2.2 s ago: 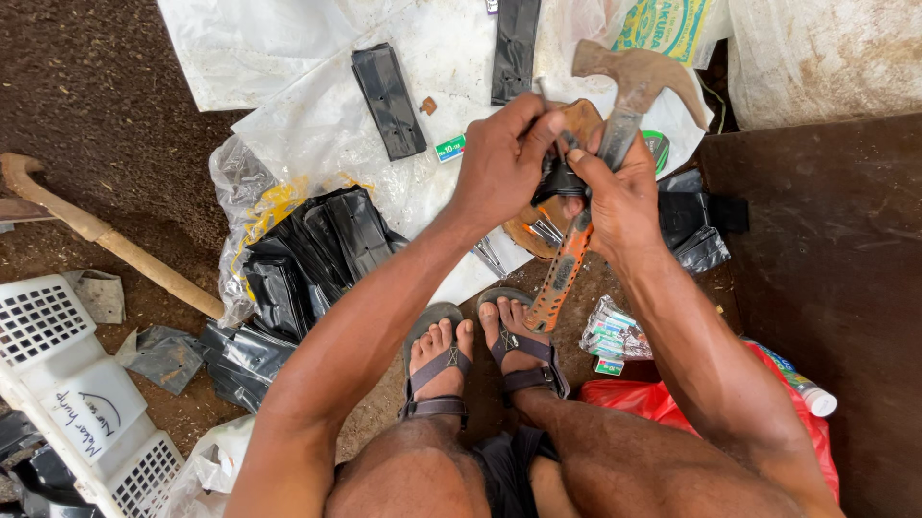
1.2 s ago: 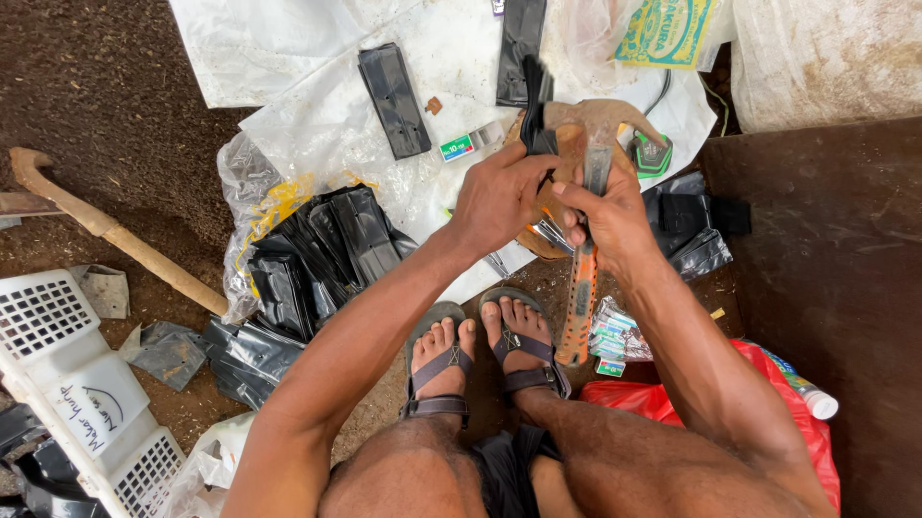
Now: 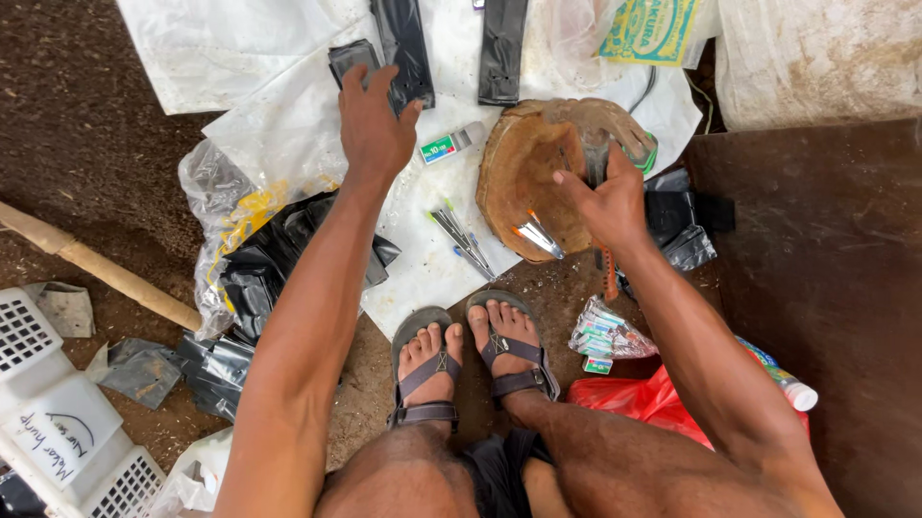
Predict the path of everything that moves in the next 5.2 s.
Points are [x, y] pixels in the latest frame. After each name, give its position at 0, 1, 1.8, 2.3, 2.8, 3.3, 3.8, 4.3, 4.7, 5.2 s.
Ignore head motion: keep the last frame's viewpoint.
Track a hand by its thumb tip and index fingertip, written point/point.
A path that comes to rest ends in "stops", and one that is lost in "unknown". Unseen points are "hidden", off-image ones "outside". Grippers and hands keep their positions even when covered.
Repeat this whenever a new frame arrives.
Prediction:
claw hammer with orange handle: [605, 201] [489, 269] [646, 267] [629, 269] [635, 264] stops
folded black plastic bag: [405, 50] [434, 48] stops
small green staple box: [442, 147] [442, 147] [442, 147] [477, 136] [556, 162] [557, 163] [555, 159] [551, 156] [554, 149] [553, 159]
orange-tipped metal stapler: [539, 236] [539, 236] [539, 236] [539, 236] [539, 236] [539, 236] [539, 236] [539, 236] [539, 236] [518, 224]
left hand: [415, 107]/[393, 72] [448, 229]/[448, 223] [453, 170]/[441, 140] [466, 154]/[457, 129] [536, 177]/[533, 149] [540, 179]/[539, 153] [532, 171]/[539, 145] [531, 170]/[538, 145] [532, 166]/[525, 123] [530, 238]/[528, 234]
right hand: [559, 168]/[581, 146] [456, 249]/[478, 239] [645, 243]/[664, 240] [636, 232]/[657, 242] [560, 158]/[571, 148] [558, 157]/[565, 154] [589, 152]/[601, 153] [566, 155]/[573, 148] [570, 191]/[573, 178] [517, 246]/[538, 229]

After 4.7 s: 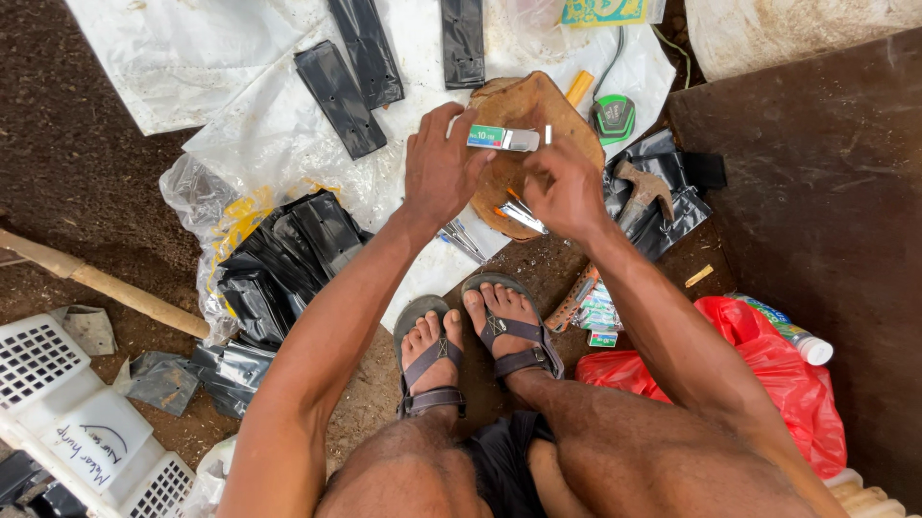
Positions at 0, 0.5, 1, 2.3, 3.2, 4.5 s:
small green staple box: [491, 137] [508, 146] stops
orange-tipped metal stapler: [520, 214] [488, 217] [508, 219] [502, 245] [496, 207] [440, 229]
strip of staples: [547, 134] [547, 134] [547, 134] [547, 134] hidden [584, 171]
left hand: [488, 157]/[473, 114] [499, 228]/[498, 225] [496, 230]/[495, 217] [517, 233]/[498, 259] [494, 219]/[529, 178] [434, 202]/[457, 224]
right hand: [530, 176]/[531, 162] [488, 238]/[507, 218] [509, 228]/[511, 214] [517, 240]/[510, 221] [553, 153]/[549, 135] [590, 132]/[591, 136]

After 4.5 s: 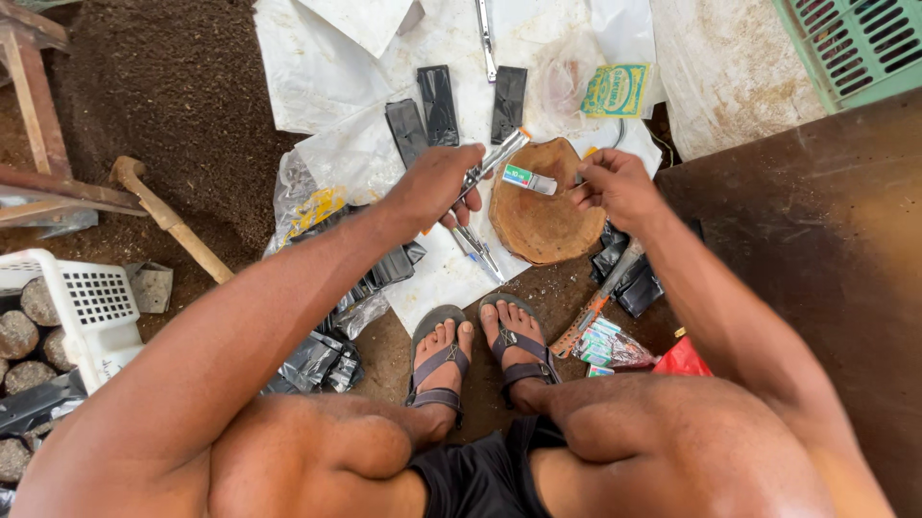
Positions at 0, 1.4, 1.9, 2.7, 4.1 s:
orange-tipped metal stapler: [478, 173] [539, 223] [546, 240] [539, 319] [515, 305]
strip of staples: [578, 183] [582, 279] [586, 258] [562, 285] hidden
left hand: [479, 149]/[488, 182] [571, 271]/[552, 242] [569, 268]/[549, 260] [538, 290]/[533, 306] [508, 301]/[453, 300]
right hand: [583, 166]/[584, 170] [594, 304]/[602, 263] [595, 283]/[596, 264] [595, 304]/[583, 286] [532, 297]/[520, 276]

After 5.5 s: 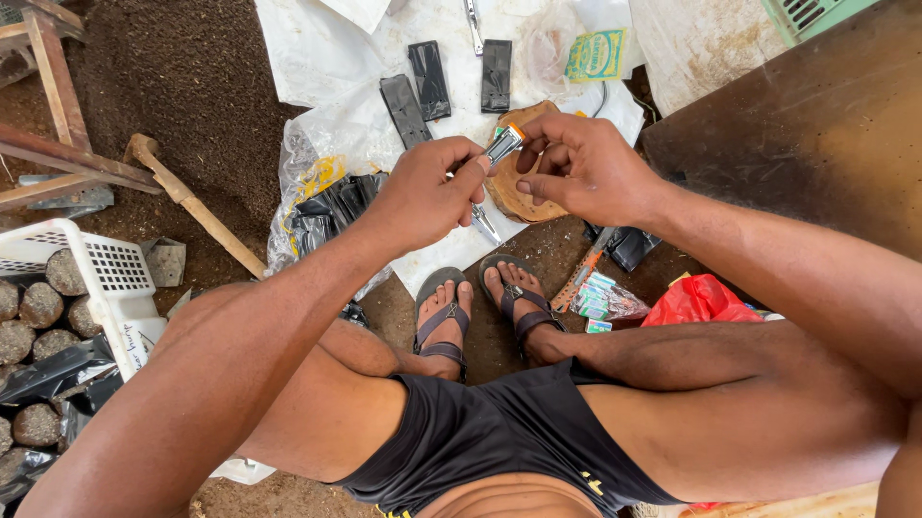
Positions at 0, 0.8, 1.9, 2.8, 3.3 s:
orange-tipped metal stapler: [493, 155] [409, 120] [392, 105] hidden hidden
green-tipped metal stapler: hidden [445, 205] [451, 211] [463, 141] [528, 160]
left hand: [487, 164]/[489, 179] [428, 115]/[413, 118] [394, 135]/[365, 107] [455, 161]/[442, 136] [507, 165]/[501, 150]
right hand: [523, 189]/[515, 150] [446, 178]/[458, 149] [439, 185]/[450, 183] [449, 162]/[462, 150] [536, 168]/[540, 157]

